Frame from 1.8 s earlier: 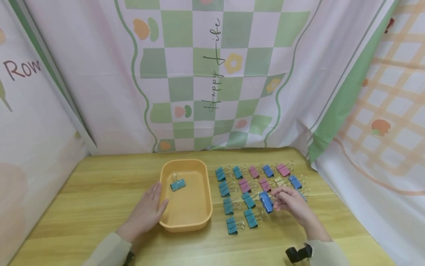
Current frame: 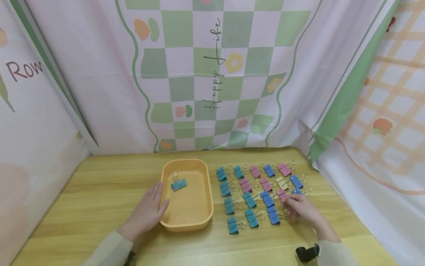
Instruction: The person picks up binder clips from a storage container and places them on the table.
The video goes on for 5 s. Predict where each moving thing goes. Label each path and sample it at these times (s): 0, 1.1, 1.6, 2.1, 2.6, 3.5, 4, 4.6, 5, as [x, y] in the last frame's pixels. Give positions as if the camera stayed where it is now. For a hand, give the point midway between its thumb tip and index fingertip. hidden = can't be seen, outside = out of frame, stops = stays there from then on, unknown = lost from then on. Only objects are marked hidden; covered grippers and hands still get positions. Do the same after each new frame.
teal binder clip: [179, 185] [179, 185] [179, 185] [179, 185] [178, 186] [180, 188] [179, 176] [195, 165] [210, 166]
right hand: [293, 202] [229, 153] [199, 155] [186, 166] [181, 174] [188, 179] [189, 168] [206, 156] [222, 155]

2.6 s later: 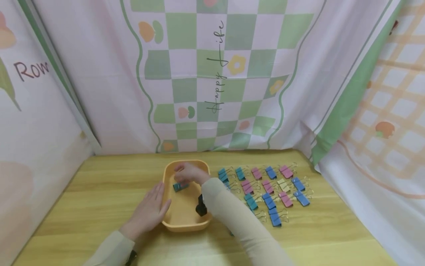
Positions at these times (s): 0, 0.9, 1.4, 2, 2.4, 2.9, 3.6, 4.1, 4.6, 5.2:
teal binder clip: [180, 186] [182, 188] [182, 176] [197, 166] [212, 167] [230, 169] [267, 184] [286, 200] [294, 214] hidden
right hand: [183, 174] [190, 179] [191, 168] [208, 157] [224, 156] [248, 160] [286, 176] [303, 191] [310, 205] unknown

